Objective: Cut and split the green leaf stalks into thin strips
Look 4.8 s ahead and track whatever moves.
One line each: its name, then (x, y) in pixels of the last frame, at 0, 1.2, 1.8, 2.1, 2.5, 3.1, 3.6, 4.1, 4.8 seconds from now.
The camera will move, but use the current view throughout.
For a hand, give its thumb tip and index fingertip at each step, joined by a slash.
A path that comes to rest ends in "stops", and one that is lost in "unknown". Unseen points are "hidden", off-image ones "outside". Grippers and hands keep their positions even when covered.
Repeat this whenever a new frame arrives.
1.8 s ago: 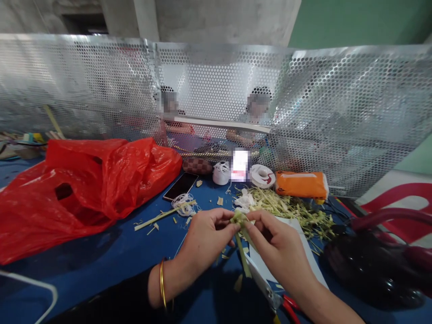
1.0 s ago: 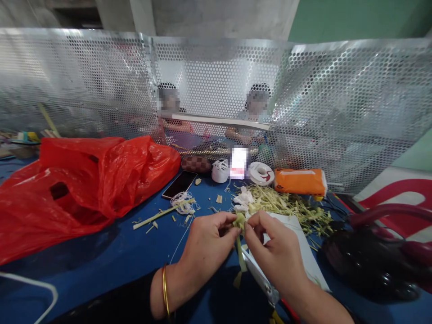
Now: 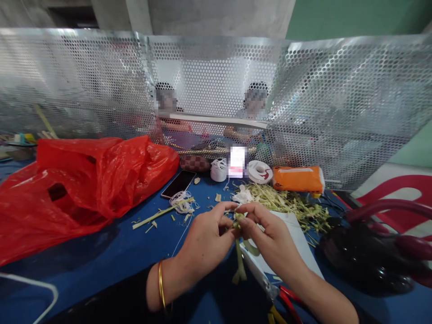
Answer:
green leaf strips, partly woven: (238, 223) (254, 246) (251, 242) (249, 244) (244, 242) (235, 219) (236, 214) (224, 202) (224, 206)
left hand: (237, 230)/(240, 208) (254, 270)/(263, 274) (259, 255)/(263, 257) (260, 252)/(265, 260) (257, 245)/(257, 265) (238, 214)/(244, 215) (242, 223)/(241, 221) (233, 207)/(232, 203) (233, 207)/(234, 200)
right hand: (241, 218)/(237, 216) (262, 196)/(263, 210) (267, 194)/(266, 205) (254, 202)/(254, 211) (249, 210)/(246, 214) (248, 214)/(244, 226) (253, 207)/(247, 211) (229, 241)/(226, 240) (220, 263)/(232, 278)

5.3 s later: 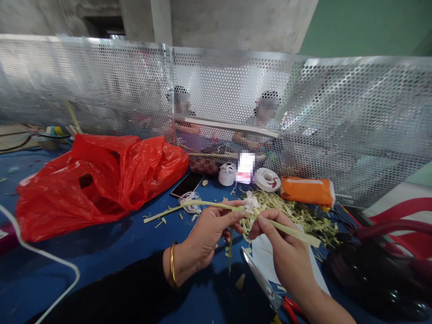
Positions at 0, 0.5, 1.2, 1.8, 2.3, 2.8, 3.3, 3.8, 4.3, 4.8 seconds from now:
green leaf strips, partly woven: (238, 210) (239, 209) (254, 251) (254, 259) (256, 255) (256, 256) (245, 225) (246, 231) (247, 231) (242, 225)
left hand: (247, 213)/(246, 206) (242, 210)/(242, 203) (264, 243)/(271, 258) (266, 253)/(272, 268) (268, 254)/(272, 266) (275, 271)/(272, 286) (252, 218)/(256, 234) (253, 227)/(250, 235) (253, 229)/(253, 248) (246, 215)/(247, 225)
right hand: (261, 216)/(259, 226) (254, 230)/(253, 239) (270, 217)/(248, 229) (247, 233)/(251, 238) (255, 225)/(262, 235) (252, 227)/(259, 239) (251, 232)/(248, 235) (263, 219)/(253, 222) (262, 217)/(254, 215) (251, 231)/(259, 246)

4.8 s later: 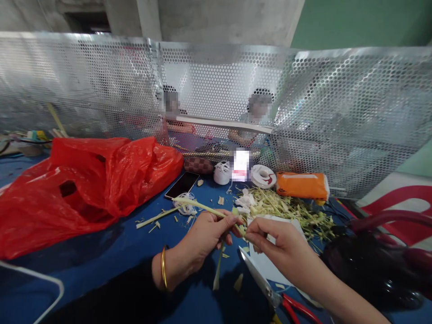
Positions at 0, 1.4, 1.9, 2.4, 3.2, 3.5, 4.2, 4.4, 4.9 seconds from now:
green leaf strips, partly woven: (238, 226) (253, 266) (252, 266) (244, 238) (244, 237) (245, 238) (237, 214) (238, 216) (235, 214)
left hand: (241, 215)/(242, 226) (269, 280)/(283, 300) (272, 275)/(281, 298) (253, 231)/(260, 249) (249, 236)/(253, 244) (249, 236)/(252, 244) (246, 220)/(248, 213) (245, 221)/(246, 212) (241, 216)/(242, 212)
right hand: (247, 232)/(255, 247) (241, 237)/(245, 242) (241, 232)/(244, 238) (252, 230)/(248, 236) (252, 222)/(254, 231) (252, 221)/(252, 229) (239, 243)/(239, 249) (239, 240)/(239, 251) (239, 247)/(243, 259)

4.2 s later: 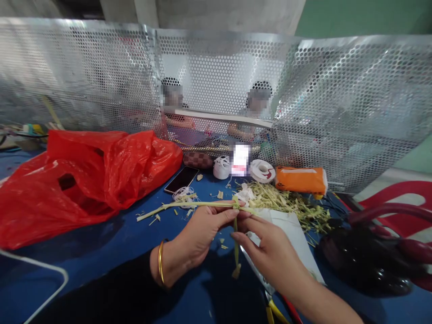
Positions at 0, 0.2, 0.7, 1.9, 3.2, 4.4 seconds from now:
green leaf strips, partly woven: (236, 207) (237, 208) (233, 207) (240, 215) (248, 233) (253, 251)
left hand: (244, 212)/(246, 206) (243, 213)/(245, 205) (240, 209)/(241, 205) (244, 211)/(237, 215) (253, 230)/(254, 245) (260, 247)/(257, 267)
right hand: (237, 234)/(237, 240) (237, 232)/(237, 242) (237, 238)/(241, 250) (254, 224)/(256, 235) (251, 212)/(246, 206) (244, 219)/(242, 225)

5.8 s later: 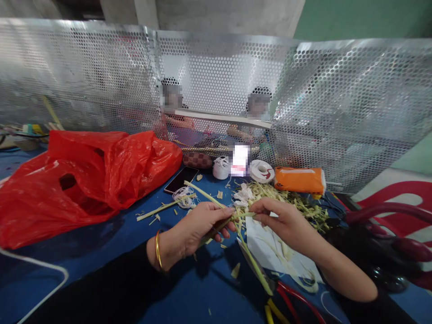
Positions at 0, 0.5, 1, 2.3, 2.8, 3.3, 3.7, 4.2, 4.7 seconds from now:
green leaf strips, partly woven: (237, 219) (245, 242) (226, 221) (227, 222) (240, 216) (239, 215) (241, 216) (231, 213) (247, 221)
left hand: (237, 212)/(234, 225) (258, 257)/(250, 271) (233, 205)/(236, 208) (236, 212)/(237, 222) (241, 218)/(244, 221) (239, 215)/(239, 218) (244, 217)/(242, 220) (234, 209)/(231, 216) (246, 230)/(244, 239)
right hand: (255, 215)/(252, 217) (237, 229)/(233, 226) (236, 247)/(227, 245) (232, 251)/(221, 246) (247, 210)/(246, 220) (242, 215)/(244, 221) (244, 211)/(245, 218) (236, 236)/(224, 235) (249, 215)/(248, 223)

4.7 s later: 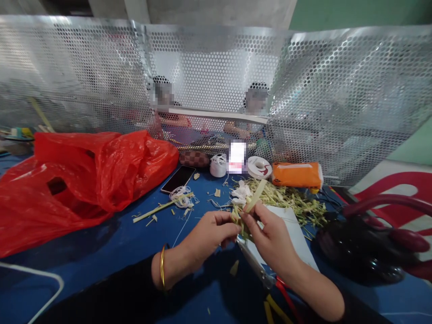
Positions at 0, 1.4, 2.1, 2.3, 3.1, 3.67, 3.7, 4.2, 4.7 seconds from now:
green leaf strips, partly woven: (243, 219) (235, 216) (239, 206) (240, 207) (237, 211) (237, 217) (237, 217) (244, 236) (251, 250)
left hand: (242, 228)/(240, 238) (235, 213)/(228, 211) (237, 213)/(227, 208) (239, 216)/(232, 212) (239, 215)/(232, 214) (244, 222)/(235, 217) (244, 222)/(236, 218) (245, 246)/(242, 238) (253, 258)/(248, 256)
right hand: (245, 213)/(245, 221) (246, 223)/(239, 225) (249, 205)/(246, 206) (250, 205)/(250, 211) (242, 209)/(244, 217) (242, 210)/(238, 208) (242, 210)/(237, 209) (238, 216)/(244, 224) (249, 200)/(253, 211)

